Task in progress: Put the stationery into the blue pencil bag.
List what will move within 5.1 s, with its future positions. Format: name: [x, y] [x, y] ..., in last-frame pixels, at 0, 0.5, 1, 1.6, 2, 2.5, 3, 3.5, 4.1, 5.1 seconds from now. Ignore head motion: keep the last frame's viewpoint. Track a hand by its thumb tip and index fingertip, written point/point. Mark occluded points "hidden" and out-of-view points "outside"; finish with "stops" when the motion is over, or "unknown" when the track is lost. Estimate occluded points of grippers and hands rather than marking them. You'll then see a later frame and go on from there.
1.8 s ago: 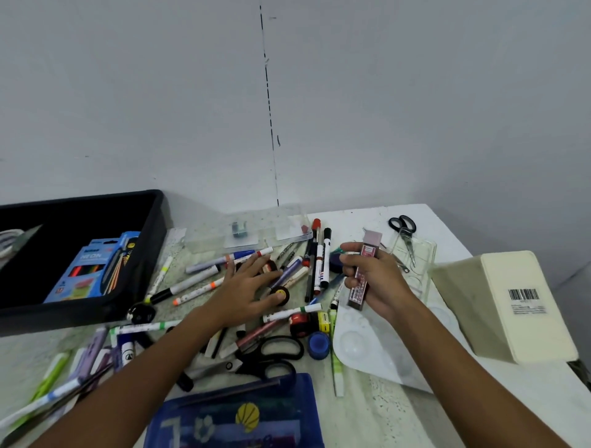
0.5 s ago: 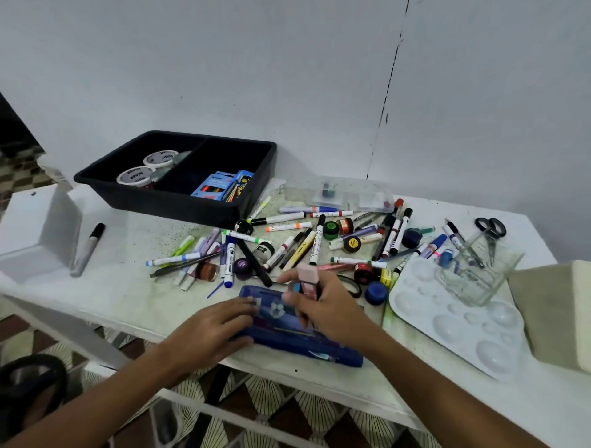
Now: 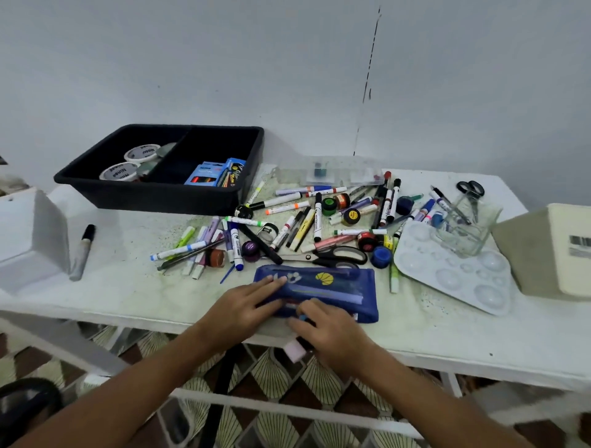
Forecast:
pink and black slim stationery case: [298, 346] [302, 306] [305, 280] [298, 263] hidden hidden hidden hidden hidden hidden
blue pencil bag: [316, 292] [318, 279] [312, 275] [311, 274] [315, 275] [313, 276] [317, 279] [320, 281] [321, 282] [302, 287]
left hand: [272, 310]/[279, 299] [280, 296]/[288, 261] [274, 284]/[289, 257] [269, 278]/[284, 259] [290, 290]/[287, 266] [267, 282]/[260, 259] [257, 282]/[257, 268] [264, 283]/[265, 270] [263, 286]/[263, 273] [242, 290]/[241, 280]
right hand: [297, 330]/[291, 320] [310, 312]/[302, 288] [307, 275]/[299, 262] [314, 258]/[300, 252] [339, 289]/[335, 264] [343, 295]/[336, 255] [361, 272]/[367, 255] [252, 281]/[276, 277] [266, 267]/[277, 274] [331, 248]/[350, 232]

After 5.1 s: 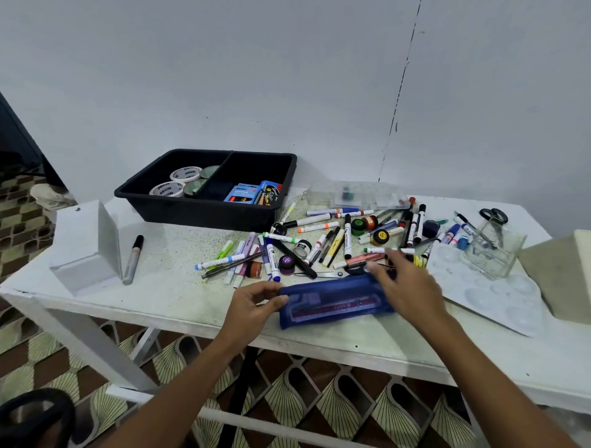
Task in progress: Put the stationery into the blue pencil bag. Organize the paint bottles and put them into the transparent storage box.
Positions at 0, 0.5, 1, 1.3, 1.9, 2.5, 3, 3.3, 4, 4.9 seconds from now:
blue pencil bag: [336, 300] [335, 315] [341, 281] [308, 234] [250, 170] [266, 191] [265, 195] [265, 196] [264, 190] [264, 190]
transparent storage box: [355, 195] [355, 195] [355, 195] [355, 195] [355, 195] [355, 195] [355, 195] [355, 195] [356, 191] [362, 183]
left hand: [285, 298]/[285, 288] [305, 328]/[303, 313] [324, 295]/[318, 252] [300, 243]/[283, 198] [248, 176]/[246, 147] [268, 197]/[269, 175] [267, 206]/[266, 183] [267, 203]/[267, 185] [336, 203]/[342, 175] [334, 204]/[336, 163]
right hand: [369, 262]/[385, 249] [346, 285]/[363, 308] [355, 270]/[343, 247] [315, 220]/[307, 197] [264, 164]/[265, 153] [276, 190]/[279, 181] [276, 190]/[278, 182] [276, 188]/[278, 181] [368, 201]/[372, 176] [384, 161]/[385, 185]

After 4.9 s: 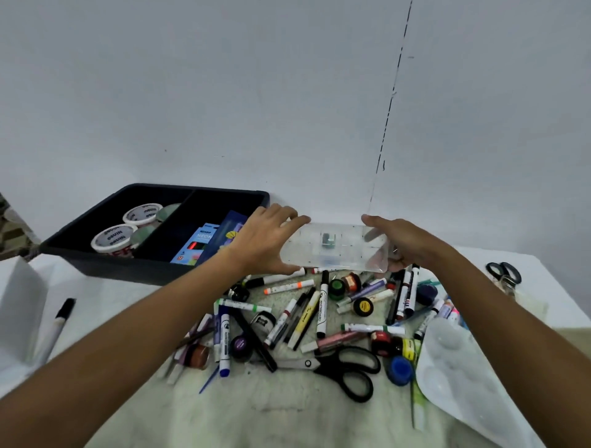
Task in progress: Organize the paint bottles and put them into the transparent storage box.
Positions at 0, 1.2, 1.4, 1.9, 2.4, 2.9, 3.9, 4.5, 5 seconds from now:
transparent storage box: [334, 248] [286, 404] [292, 414] stops
purple paint bottle: [240, 346] [240, 346] [240, 346] [226, 340] [222, 398] [225, 393] [223, 401] stops
white paint bottle: [262, 323] [262, 323] [263, 323] [265, 314] [255, 394] [252, 395] [252, 406] stops
brown paint bottle: [196, 357] hidden hidden hidden hidden hidden [195, 355] [234, 350] [273, 403]
ochre yellow paint bottle: [363, 307] [363, 307] [363, 307] [363, 307] [363, 307] [363, 307] [363, 307] [354, 300] [308, 391]
left hand: [302, 269]/[304, 217] [226, 365]/[226, 335] [238, 360]/[237, 324] [230, 354]/[235, 326] [224, 413]/[232, 379] [226, 403]/[236, 370] [190, 373]/[200, 336] [225, 369]/[233, 332] [272, 425]/[286, 391]
right hand: [364, 216]/[367, 242] [280, 362]/[278, 326] [277, 325]/[253, 301] [262, 326]/[263, 305] [248, 409]/[242, 373] [248, 408]/[237, 374] [279, 340]/[277, 328] [357, 305]/[357, 294] [297, 403]/[295, 370]

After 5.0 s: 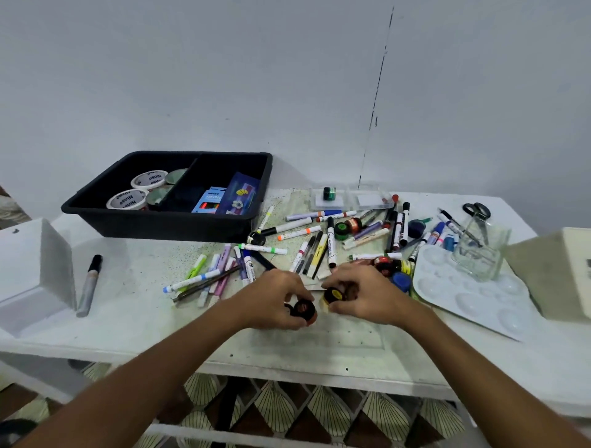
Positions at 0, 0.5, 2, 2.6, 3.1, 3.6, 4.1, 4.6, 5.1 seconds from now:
ochre yellow paint bottle: [334, 295] [329, 315] stops
red paint bottle: [384, 266] [384, 266] [383, 268] [381, 254] [356, 296] [352, 315] stops
light blue paint bottle: [400, 282] [400, 282] [400, 282] [398, 275] [387, 299] [372, 314] stops
left hand: [309, 320]/[314, 300] [307, 321]/[314, 305] [370, 271]/[390, 262] [377, 256]/[382, 243] [355, 300]/[356, 287] [357, 323]/[354, 305] [353, 325]/[349, 301] [357, 295]/[351, 281] [340, 236]/[339, 220]
right hand: [326, 305]/[321, 283] [322, 320]/[315, 299] [392, 287]/[409, 284] [392, 284]/[405, 273] [377, 313]/[375, 288] [365, 325]/[366, 299] [366, 323]/[361, 296] [371, 301]/[373, 290] [395, 278]/[396, 256]

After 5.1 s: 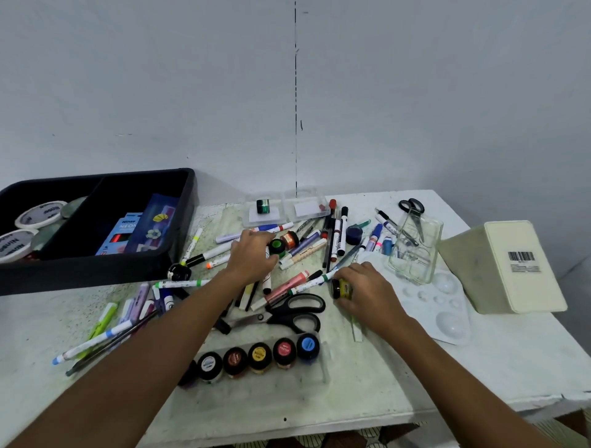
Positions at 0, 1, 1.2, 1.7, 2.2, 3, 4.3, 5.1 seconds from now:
green paint bottle: [276, 246] [177, 378] [175, 391] [178, 399] stops
lemon yellow paint bottle: [341, 288] [216, 373] [208, 388] [208, 391] [206, 392] [207, 393] [207, 393] hidden
orange paint bottle: [290, 240] [290, 240] [290, 240] [290, 240] [290, 240] [289, 240] [222, 327] [236, 380]
dark blue paint bottle: [354, 236] [354, 236] [354, 236] [354, 236] [354, 236] [353, 232] [254, 317] [268, 374]
left hand: [275, 254]/[273, 236] [179, 397]/[184, 363] [178, 414]/[184, 375] [182, 416]/[190, 376] [182, 407]/[187, 377] [288, 247]/[290, 234] [225, 347]/[227, 317] [239, 416]/[244, 371]
right hand: [334, 295]/[332, 270] [204, 398]/[199, 363] [201, 412]/[194, 375] [199, 412]/[197, 375] [194, 399]/[203, 376] [358, 236]/[350, 224] [252, 336]/[243, 311] [250, 405]/[261, 370]

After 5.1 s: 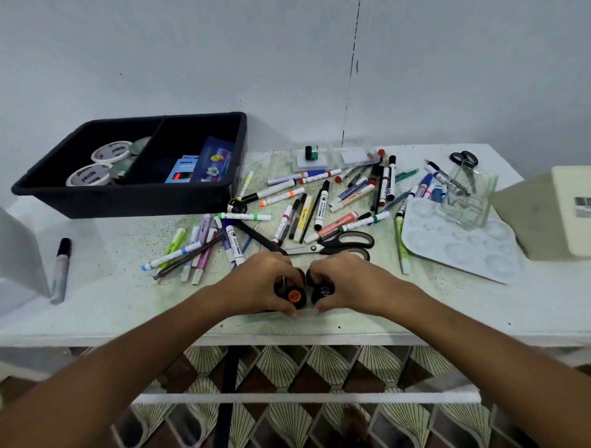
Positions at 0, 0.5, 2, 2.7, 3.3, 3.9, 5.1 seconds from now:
teal green paint bottle: [311, 152] [311, 152] [311, 152] [311, 152] [305, 147] [217, 219] [335, 258]
black paint bottle: [236, 207] [236, 207] [236, 207] [236, 207] [236, 207] [237, 204] [361, 252]
left hand: [303, 317]/[303, 286] [302, 309]/[302, 286] [285, 311]/[281, 294] [237, 224]/[229, 218] [243, 210]/[236, 207] [229, 218]/[215, 209] [347, 276]/[343, 249]
right hand: [311, 311]/[320, 285] [315, 301]/[319, 291] [293, 296]/[288, 295] [307, 198]/[302, 196] [306, 152]/[304, 143] [249, 199]/[241, 196] [352, 265]/[352, 245]

